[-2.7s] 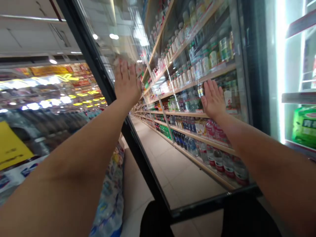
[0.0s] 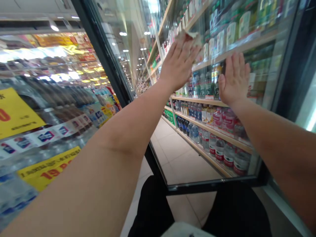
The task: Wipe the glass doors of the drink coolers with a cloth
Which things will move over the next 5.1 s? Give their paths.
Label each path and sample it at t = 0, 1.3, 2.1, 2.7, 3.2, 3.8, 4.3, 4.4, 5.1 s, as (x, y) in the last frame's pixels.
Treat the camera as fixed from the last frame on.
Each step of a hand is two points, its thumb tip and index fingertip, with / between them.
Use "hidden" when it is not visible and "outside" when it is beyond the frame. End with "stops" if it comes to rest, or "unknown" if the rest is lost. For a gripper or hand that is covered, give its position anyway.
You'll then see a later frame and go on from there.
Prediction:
small off-white cloth: (188, 43) (155, 61) (195, 82) (152, 70) (174, 90) (192, 97) (169, 71) (153, 58) (187, 103)
left hand: (194, 71)/(207, 48) (163, 82)/(166, 63) (190, 99)/(202, 87) (159, 86)/(161, 67) (176, 104)/(182, 90) (190, 111)/(199, 99) (171, 90)/(179, 74) (160, 79)/(164, 58) (186, 117)/(195, 106)

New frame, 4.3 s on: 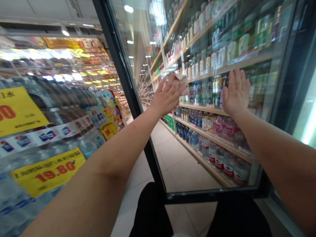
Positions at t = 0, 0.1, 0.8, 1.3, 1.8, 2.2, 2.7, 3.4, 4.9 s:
small off-white cloth: (177, 81) (163, 69) (192, 110) (159, 79) (183, 113) (158, 78) (167, 100) (184, 114) (180, 120)
left hand: (177, 98)/(185, 84) (168, 87)/(173, 69) (190, 124)/(199, 114) (163, 94)/(166, 79) (179, 126)/(189, 116) (162, 94)/(166, 78) (166, 112)/(175, 102) (178, 126)/(189, 118) (176, 132)/(185, 124)

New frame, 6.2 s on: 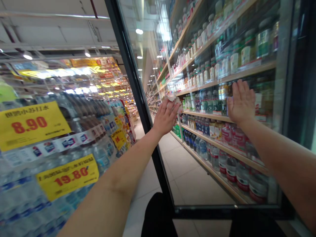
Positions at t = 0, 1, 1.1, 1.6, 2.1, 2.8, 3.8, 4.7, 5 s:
small off-white cloth: (172, 103) (177, 103) (177, 103) (170, 101) (171, 104) (174, 104) (184, 116) (162, 98) (174, 134)
left hand: (175, 115)/(179, 104) (179, 115)/(185, 105) (178, 115)/(185, 105) (174, 113)/(171, 98) (175, 114)/(173, 103) (175, 115)/(177, 102) (180, 126)/(188, 116) (166, 108)/(165, 95) (176, 142)/(178, 132)
right hand: (226, 99)/(234, 84) (227, 99)/(233, 83) (228, 98)/(233, 84) (226, 104)/(233, 89) (226, 106)/(234, 90) (229, 109)/(236, 91) (226, 106)/(233, 92) stops

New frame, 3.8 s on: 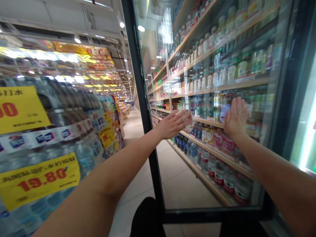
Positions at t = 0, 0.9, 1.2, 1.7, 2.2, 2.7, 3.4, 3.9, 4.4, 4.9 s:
small off-white cloth: (186, 118) (167, 98) (173, 136) (166, 116) (181, 123) (182, 111) (189, 121) (181, 106) (169, 115) (169, 129)
left hand: (181, 128)/(191, 119) (170, 109)/(171, 96) (175, 145)/(178, 134) (172, 125)/(172, 114) (184, 134)/(187, 123) (185, 124)/(188, 111) (186, 129)/(195, 121) (181, 118)/(187, 107) (174, 127)/(175, 115) (176, 140)/(173, 129)

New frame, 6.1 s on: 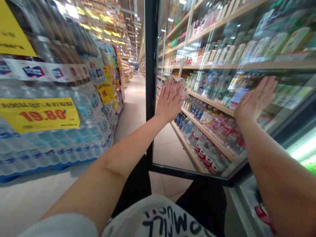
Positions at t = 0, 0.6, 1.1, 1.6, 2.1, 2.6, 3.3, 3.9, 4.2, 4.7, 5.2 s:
small off-white cloth: (177, 86) (186, 98) (186, 93) (191, 87) (190, 86) (195, 101) (198, 93) (197, 98) (195, 89) (192, 91) (190, 91)
left hand: (181, 104)/(182, 88) (188, 110)/(195, 99) (188, 108)/(194, 94) (191, 107)/(199, 94) (192, 107)/(199, 94) (195, 119)/(203, 106) (196, 115)/(202, 101) (195, 116)/(201, 103) (193, 109)/(198, 96) (191, 110)/(196, 96) (188, 104)/(196, 94)
right hand: (246, 95)/(265, 79) (248, 95)/(266, 80) (248, 95)/(267, 79) (248, 94)/(266, 79) (248, 94)/(266, 79) (249, 94)/(265, 79) (249, 93)/(266, 80) (245, 97)/(264, 80) (242, 98)/(263, 80) (241, 98)/(261, 81) (239, 98)/(258, 82)

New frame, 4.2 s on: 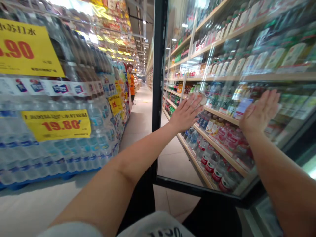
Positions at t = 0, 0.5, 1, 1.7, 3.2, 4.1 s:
small off-white cloth: (198, 101) (196, 103) (195, 103) (189, 100) (219, 85) (290, 122)
left hand: (198, 120)/(202, 107) (196, 121)/(200, 108) (193, 115)/(200, 105) (187, 111)/(196, 104) (212, 89)/(219, 68) unknown
right hand: (247, 109)/(266, 92) (246, 109)/(264, 93) (244, 109)/(261, 94) (246, 106)/(262, 92) (203, 99)/(208, 83) (273, 117)/(296, 114)

